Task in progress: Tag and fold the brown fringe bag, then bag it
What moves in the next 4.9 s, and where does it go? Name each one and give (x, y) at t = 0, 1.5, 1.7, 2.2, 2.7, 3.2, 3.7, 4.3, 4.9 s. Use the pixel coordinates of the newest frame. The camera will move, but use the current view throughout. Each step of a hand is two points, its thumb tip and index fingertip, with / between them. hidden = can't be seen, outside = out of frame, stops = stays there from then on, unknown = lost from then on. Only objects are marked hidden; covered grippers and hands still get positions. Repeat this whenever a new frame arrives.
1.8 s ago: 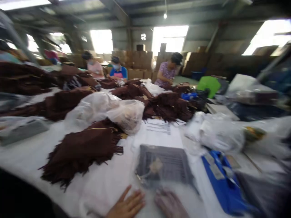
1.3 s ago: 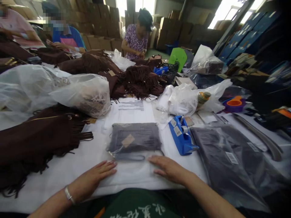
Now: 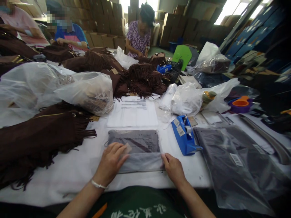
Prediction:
fringe bag packed in clear plastic: (134, 150) (131, 146) (132, 148) (129, 150) (128, 151) (127, 151) (128, 150) (128, 150) (133, 152)
strip of clear tape: hidden (198, 139) (206, 150) (147, 149) (147, 139) hidden hidden hidden hidden
left hand: (123, 156)/(123, 150) (135, 157)/(131, 157) (134, 156)/(131, 158) (131, 156)/(129, 158) (131, 156)/(130, 159) (107, 159)/(106, 162) (108, 156)/(105, 161) (114, 149)/(115, 137) (72, 206)/(83, 194)
right hand: (163, 156)/(165, 164) (206, 144)/(203, 137) (206, 151)/(211, 143) (152, 160)/(147, 141) (147, 146)/(145, 129) (114, 154)/(120, 156) (117, 145)/(119, 139) (136, 142)/(134, 132) (137, 143)/(136, 133)

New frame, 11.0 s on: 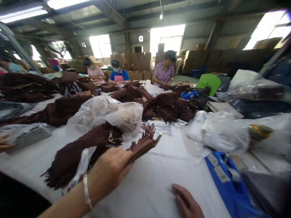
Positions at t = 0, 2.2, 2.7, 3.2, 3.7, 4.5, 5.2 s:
brown fringe bag with tag: (139, 147) (166, 190) (167, 197) (167, 192) (168, 192) (166, 191) (169, 188)
left hand: (134, 167)/(134, 161) (111, 217)/(114, 207) (106, 203)/(113, 188) outside unknown

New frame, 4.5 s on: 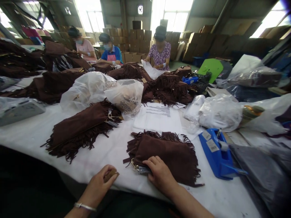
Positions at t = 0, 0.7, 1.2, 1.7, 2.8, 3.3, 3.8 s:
brown fringe bag with tag: (165, 157) (167, 155) (163, 153) (157, 151) (168, 155) (171, 156) (164, 156)
left hand: (119, 174)/(116, 174) (140, 139)/(142, 142) (126, 165)/(140, 166) (127, 136)/(137, 135) (173, 168)/(190, 163) (171, 175)/(189, 171) unknown
right hand: (153, 173)/(144, 164) (148, 178)/(144, 163) (155, 161)/(144, 149) (147, 167)/(140, 159) (202, 189)/(189, 184) unknown

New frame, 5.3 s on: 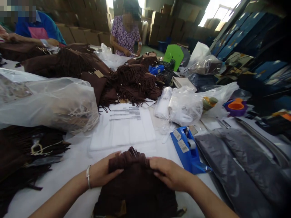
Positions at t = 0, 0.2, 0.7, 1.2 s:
brown fringe bag with tag: (135, 187) (139, 190) (135, 187) (129, 193)
left hand: (123, 170)/(130, 162) (120, 200)/(131, 183) (104, 174)/(111, 161) (96, 155)/(101, 150)
right hand: (155, 177)/(146, 168) outside/(145, 211) (135, 147)/(136, 161) outside/(119, 194)

